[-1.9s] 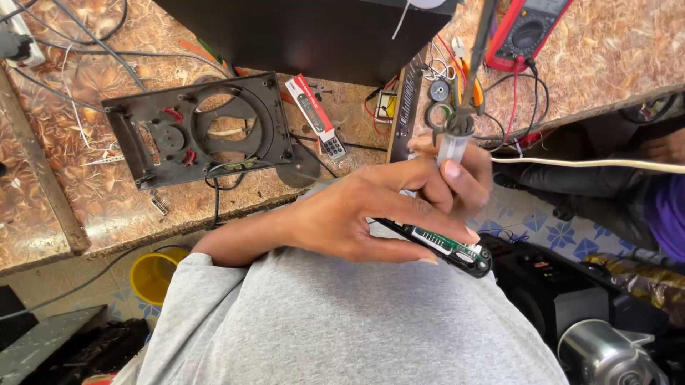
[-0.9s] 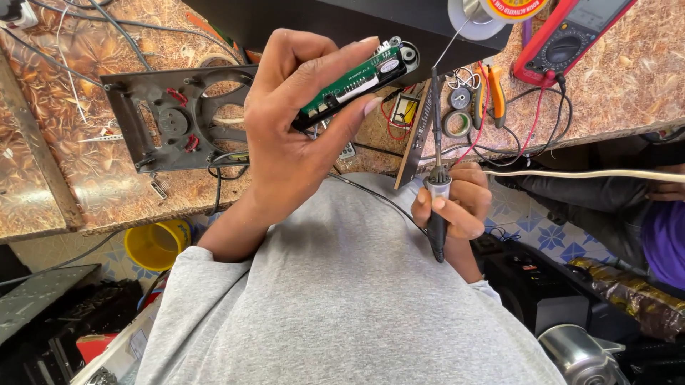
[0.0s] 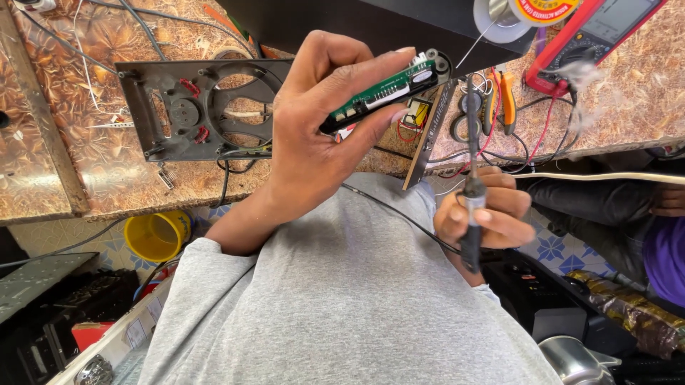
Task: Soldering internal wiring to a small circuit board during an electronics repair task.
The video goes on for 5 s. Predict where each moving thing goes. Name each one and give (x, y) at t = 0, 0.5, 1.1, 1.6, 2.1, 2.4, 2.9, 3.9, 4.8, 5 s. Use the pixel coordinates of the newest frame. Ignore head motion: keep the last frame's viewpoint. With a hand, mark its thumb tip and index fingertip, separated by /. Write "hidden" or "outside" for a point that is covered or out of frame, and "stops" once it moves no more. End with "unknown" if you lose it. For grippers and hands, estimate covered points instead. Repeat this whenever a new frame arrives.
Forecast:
green circuit board in black housing: (385, 93) (400, 110) (376, 109) (374, 112) (381, 121) (382, 123) (381, 123) (383, 124) (368, 98) (370, 98)
soldering iron: (473, 182) (485, 190) (456, 206) (444, 216) (439, 215) (437, 213) (437, 216) (434, 214) (461, 182) (460, 179)
left hand: (403, 100)/(402, 51) (412, 115)/(409, 72) (396, 103)/(384, 61) (388, 108)/(381, 69) (392, 116)/(386, 80) (394, 119)/(389, 84) (391, 116)/(389, 81) (390, 114)/(392, 82) (388, 101)/(384, 55) (389, 98)/(385, 54)
right hand: (465, 209)/(486, 215) (507, 221)/(511, 207) (459, 243)/(487, 229) (437, 246)/(464, 251) (432, 244)/(457, 248) (431, 244)/(452, 248) (425, 238)/(448, 249) (419, 234)/(439, 252) (451, 210)/(467, 214) (448, 205)/(463, 210)

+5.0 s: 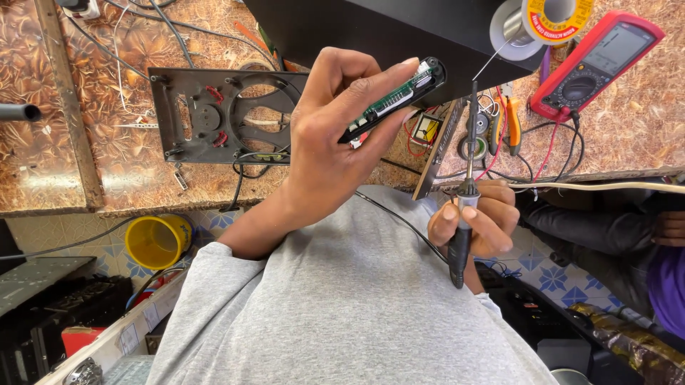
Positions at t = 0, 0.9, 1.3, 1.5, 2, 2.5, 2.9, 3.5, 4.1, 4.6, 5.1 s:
green circuit board in black housing: (392, 102) (408, 111) (413, 117) (415, 116) (416, 118) (415, 118) (417, 119) (423, 124) (422, 125) (422, 125) (419, 136)
soldering iron: (469, 186) (509, 206) (469, 209) (465, 208) (461, 207) (457, 208) (460, 208) (468, 211) (466, 212) (470, 215) (510, 217)
left hand: (408, 104)/(409, 62) (413, 109)/(417, 73) (419, 117)/(423, 86) (418, 117)/(425, 87) (421, 116)/(427, 88) (419, 118)/(428, 87) (423, 118)/(429, 87) (426, 122)/(431, 94) (424, 125)/(430, 96) (425, 126)/(431, 94) (431, 143)/(438, 104)
right hand: (457, 210)/(471, 216) (522, 238)/(530, 229) (475, 241)/(491, 233) (472, 242)/(487, 230) (462, 239)/(480, 235) (460, 239)/(476, 238) (461, 239)/(479, 240) (476, 248)/(493, 238) (474, 245)/(488, 239) (476, 249)/(492, 242) (529, 248)/(539, 240)

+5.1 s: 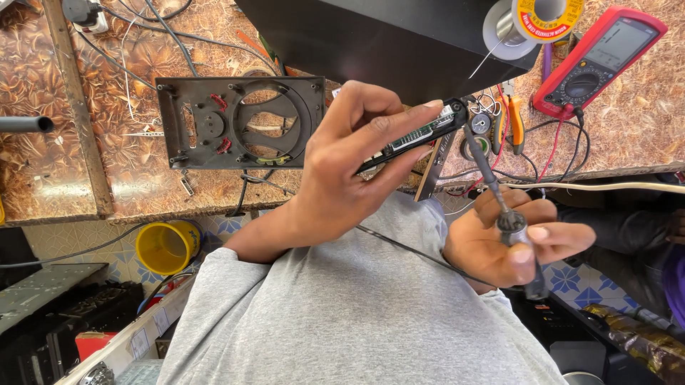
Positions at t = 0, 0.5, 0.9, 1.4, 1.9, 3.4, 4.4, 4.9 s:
green circuit board in black housing: (412, 137) (396, 144) (396, 143) (394, 142) (395, 140) (370, 143) (370, 141) (383, 134)
soldering iron: (507, 216) (497, 207) (492, 209) (487, 211) (484, 214) (458, 226) (455, 226) (478, 229)
left hand: (425, 144)/(429, 104) (413, 152)/(422, 111) (412, 148)/(422, 110) (410, 150)/(421, 110) (409, 145)/(420, 108) (392, 152)/(403, 112) (386, 147)/(399, 114) (391, 135)/(403, 103)
right hand: (527, 246)/(538, 238) (527, 231)/(529, 222) (519, 235)/(527, 225) (507, 239)/(526, 233) (499, 239)/(518, 238) (449, 250)/(468, 257) (438, 238)/(448, 258) (488, 266)/(506, 264)

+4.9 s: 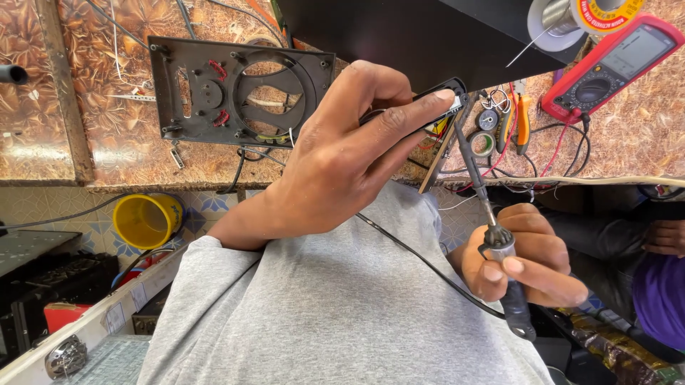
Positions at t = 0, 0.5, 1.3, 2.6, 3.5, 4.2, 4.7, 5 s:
green circuit board in black housing: (415, 124) (418, 119) (419, 125) (415, 146) (411, 139) stops
soldering iron: (496, 231) (494, 226) (502, 228) (509, 228) (491, 231) (483, 235) (473, 239) (477, 237)
left hand: (422, 125)/(445, 92) (422, 124)/(446, 97) (430, 129)/(449, 90) (436, 159)/(449, 115) (431, 147)/(446, 106) stops
right hand: (505, 269)/(521, 268) (506, 265)/(523, 262) (519, 265)/(533, 263) (546, 265)/(548, 253) (493, 271)/(516, 263) (475, 264)/(499, 270) (457, 276)/(472, 269) (467, 286)/(485, 273)

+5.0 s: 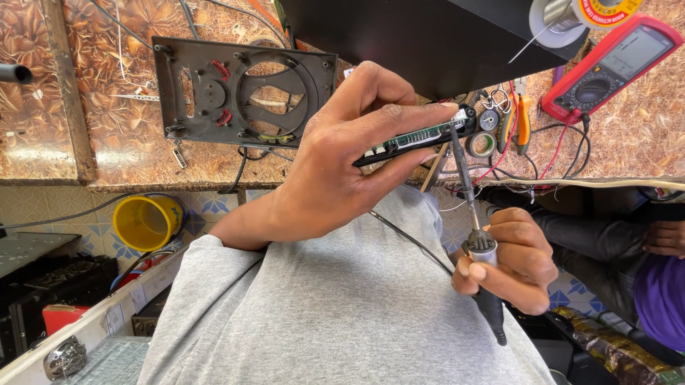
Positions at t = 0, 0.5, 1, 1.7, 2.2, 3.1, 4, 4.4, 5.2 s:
soldering iron: (478, 235) (482, 235) (482, 235) (486, 240) (490, 237) (486, 231) (509, 229) (497, 185) (498, 182)
left hand: (434, 145)/(450, 107) (432, 148)/(449, 107) (432, 147)/(450, 106) (431, 146)/(448, 105) (433, 144)/(443, 105) (432, 142)/(446, 104) (430, 137)/(445, 99) (427, 134)/(440, 96) (424, 137)/(436, 99)
right hand: (468, 283)/(486, 270) (470, 273)/(491, 269) (469, 274)/(491, 269) (477, 271)/(499, 275) (494, 276)/(512, 272) (486, 265)/(504, 265) (509, 257)/(522, 270) (484, 210)/(498, 215) (485, 208)/(499, 211)

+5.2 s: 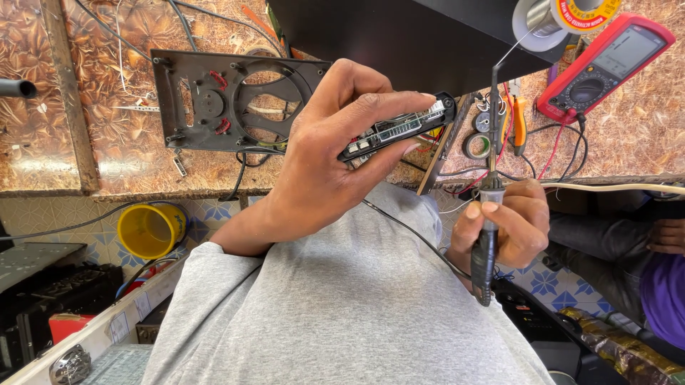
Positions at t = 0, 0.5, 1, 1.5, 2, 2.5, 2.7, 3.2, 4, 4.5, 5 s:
soldering iron: (492, 181) (500, 231) (492, 223) (488, 225) (488, 225) (486, 225) (489, 227) (481, 225) (476, 226) (471, 226) (468, 228)
right hand: (480, 207)/(494, 209) (518, 269)/(531, 255) (510, 255)/(523, 249) (499, 258)/(515, 254) (497, 258)/(514, 255) (495, 258)/(513, 255) (498, 259)/(518, 259) (487, 260)/(506, 256) (473, 259)/(493, 260) (465, 260)/(485, 261) (461, 262)/(479, 261)

